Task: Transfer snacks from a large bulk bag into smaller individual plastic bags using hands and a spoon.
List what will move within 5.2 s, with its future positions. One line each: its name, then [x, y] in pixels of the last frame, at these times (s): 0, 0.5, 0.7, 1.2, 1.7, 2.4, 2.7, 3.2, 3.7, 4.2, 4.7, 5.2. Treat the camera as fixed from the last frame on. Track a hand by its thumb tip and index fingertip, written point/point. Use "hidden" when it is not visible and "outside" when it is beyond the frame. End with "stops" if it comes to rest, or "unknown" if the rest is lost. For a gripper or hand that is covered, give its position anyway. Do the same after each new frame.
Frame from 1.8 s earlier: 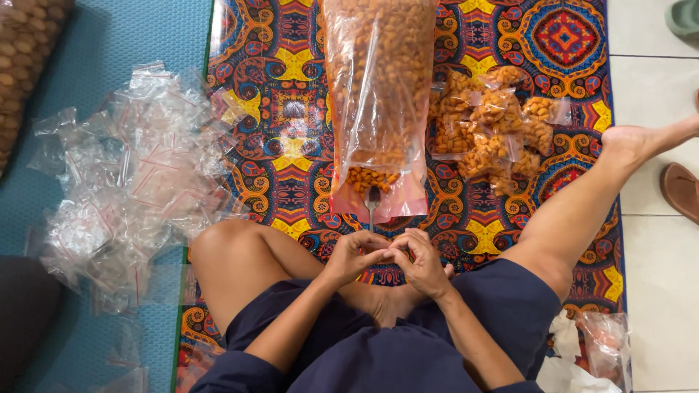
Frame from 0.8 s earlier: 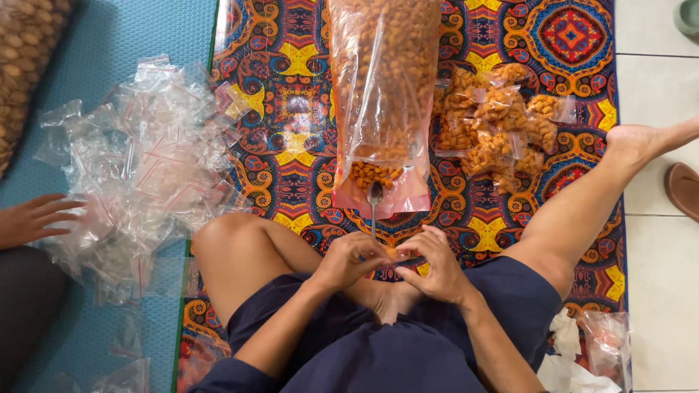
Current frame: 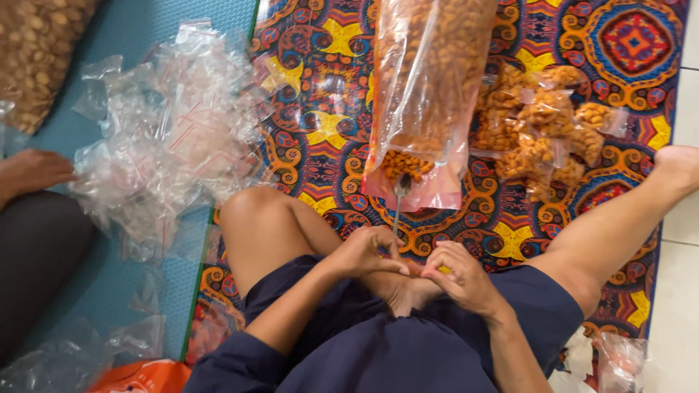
small zip bag of orange snacks: [413, 265] [595, 202] [618, 161] [580, 149] stops
small clear zip bag: hidden hidden hidden hidden hidden [388, 210] [420, 222] [426, 220] [433, 234] [426, 241] [424, 237] [412, 242]
left hand: [407, 272]/[396, 265] [253, 167]/[260, 156] [251, 175]/[256, 165] [251, 182]/[265, 168] [205, 149]/[180, 134] [372, 199]/[389, 188] [406, 216]/[426, 206] [425, 241]/[414, 197] [434, 236]/[435, 213] [431, 242]/[436, 222] [427, 242]/[431, 217] [413, 244]/[426, 227]
right hand: [422, 273]/[428, 275] [619, 196]/[623, 211] [619, 152]/[615, 172] [524, 229]/[531, 221] [490, 230]/[495, 219] [423, 224]/[415, 208] [439, 219]/[438, 212] [454, 223]/[456, 222] [446, 241]/[463, 218] [437, 247]/[441, 234] [431, 251]/[434, 244] [407, 250]/[409, 246]

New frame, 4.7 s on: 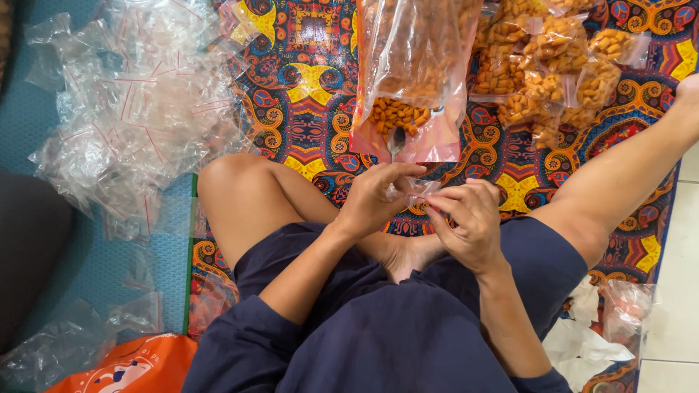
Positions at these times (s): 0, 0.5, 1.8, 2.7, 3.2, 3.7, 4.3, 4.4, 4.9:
small clear zip bag: [416, 193] [404, 200] [373, 179] [367, 172] stops
metal spoon: [395, 147] [395, 147] [396, 153] [403, 163] [421, 146] [408, 163] [418, 171] [409, 176] [410, 157]
left hand: [420, 198]/[423, 170] [405, 202]/[418, 182] [393, 191]/[383, 159] [390, 179]/[379, 154] [385, 178]/[374, 155] [382, 173]/[371, 152] [387, 177]/[376, 154] stops
right hand: [424, 208]/[427, 200] [399, 209]/[402, 205] [397, 194]/[400, 191] [419, 182]/[416, 172] [436, 162]/[434, 153] [426, 173]/[420, 164] [445, 189]/[437, 174] [437, 196]/[426, 182] [426, 170]/[419, 164]

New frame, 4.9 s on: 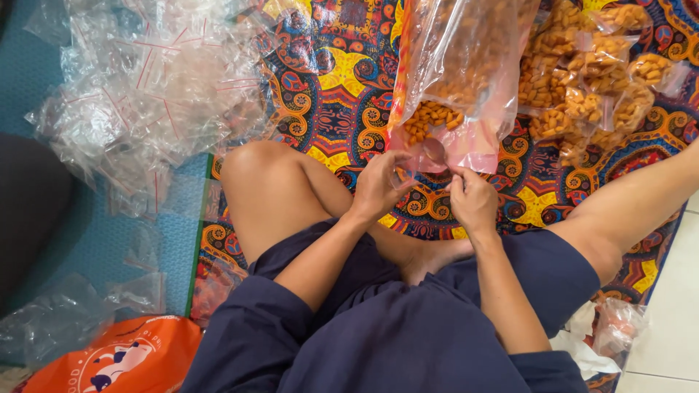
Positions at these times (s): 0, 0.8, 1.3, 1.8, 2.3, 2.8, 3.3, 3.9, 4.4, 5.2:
metal spoon: [447, 164] [451, 174] [453, 164] [435, 157] [452, 169] [449, 184] [435, 154] [448, 170] [448, 192] [425, 152]
right hand: [458, 177]/[450, 170] [469, 195]/[461, 181] [468, 186]/[459, 175] [445, 171]/[442, 161] [467, 188]/[464, 175] [465, 211]/[455, 193] [446, 175]/[441, 164] [462, 186]/[457, 173] [465, 218]/[453, 201] [436, 166]/[434, 158]

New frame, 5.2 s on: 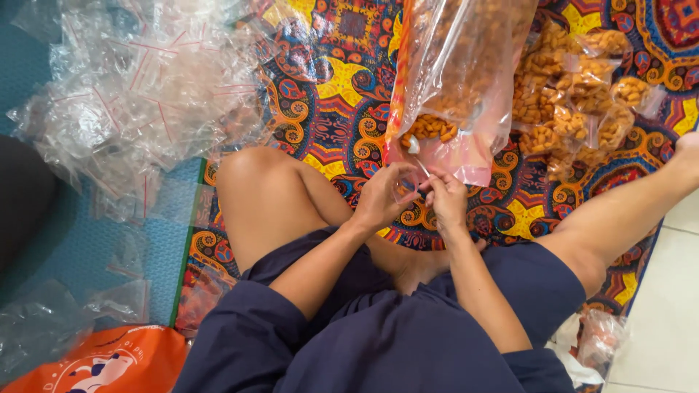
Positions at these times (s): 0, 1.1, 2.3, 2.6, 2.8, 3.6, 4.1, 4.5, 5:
small clear zip bag: [405, 186] [411, 211] [413, 217] stops
metal spoon: [421, 163] [469, 209] [451, 157] [436, 169] [425, 171] [462, 195] [450, 225] [442, 225] [467, 170]
left hand: [422, 196]/[416, 170] [425, 239]/[441, 206] [424, 247]/[439, 221] [423, 248]/[438, 222] [424, 248]/[438, 222] [424, 245]/[437, 216] stops
right hand: [432, 177]/[429, 169] [497, 227]/[485, 212] [462, 176]/[457, 161] [446, 182]/[442, 173] [438, 184]/[434, 173] [488, 215]/[479, 198] [490, 260]/[474, 237] [475, 256]/[457, 233] [485, 194]/[472, 174]

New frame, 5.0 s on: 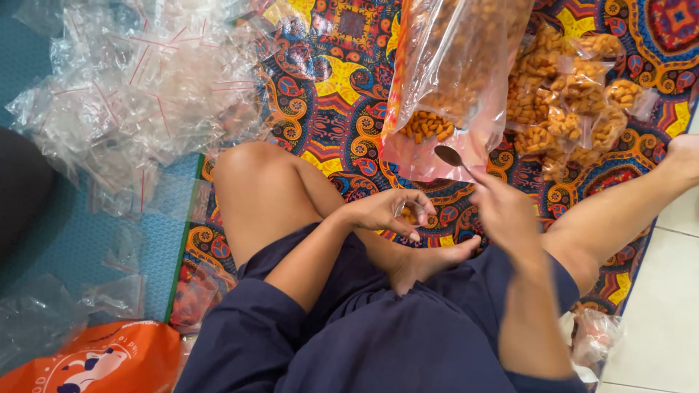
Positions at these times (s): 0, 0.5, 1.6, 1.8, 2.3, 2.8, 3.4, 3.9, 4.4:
metal spoon: [464, 167] [422, 154] [456, 211] [475, 185] [421, 156] [427, 155] [452, 214] [430, 233] [449, 167]
right hand: [482, 191]/[469, 171] [436, 165]/[432, 157] [488, 239]/[476, 218] [498, 206]/[488, 191] [430, 167]/[426, 159] [438, 169]/[435, 157] [479, 234]/[469, 217] [456, 254]/[442, 241] [456, 179]/[448, 164]

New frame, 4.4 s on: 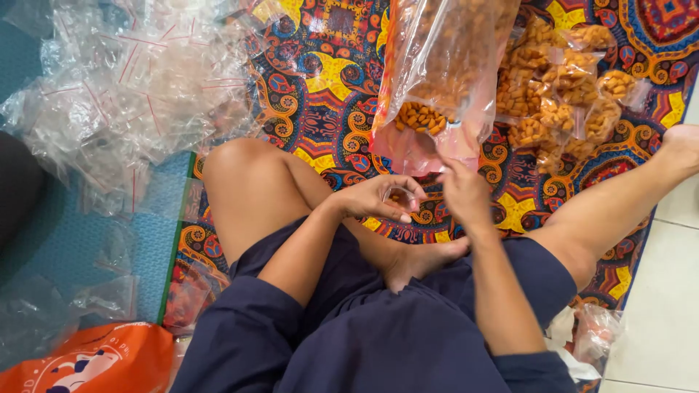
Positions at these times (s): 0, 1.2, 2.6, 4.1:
small clear zip bag: [399, 199] [411, 187] [426, 218] [495, 223]
metal spoon: [439, 157] [479, 189] [419, 166] [419, 166]
left hand: [411, 224]/[422, 201] [420, 211]/[439, 188] [445, 204]/[470, 194] [493, 224]/[497, 201]
right hand: [448, 171]/[440, 157] [509, 205]/[497, 191] [436, 210]/[435, 195] [469, 248]/[495, 206]

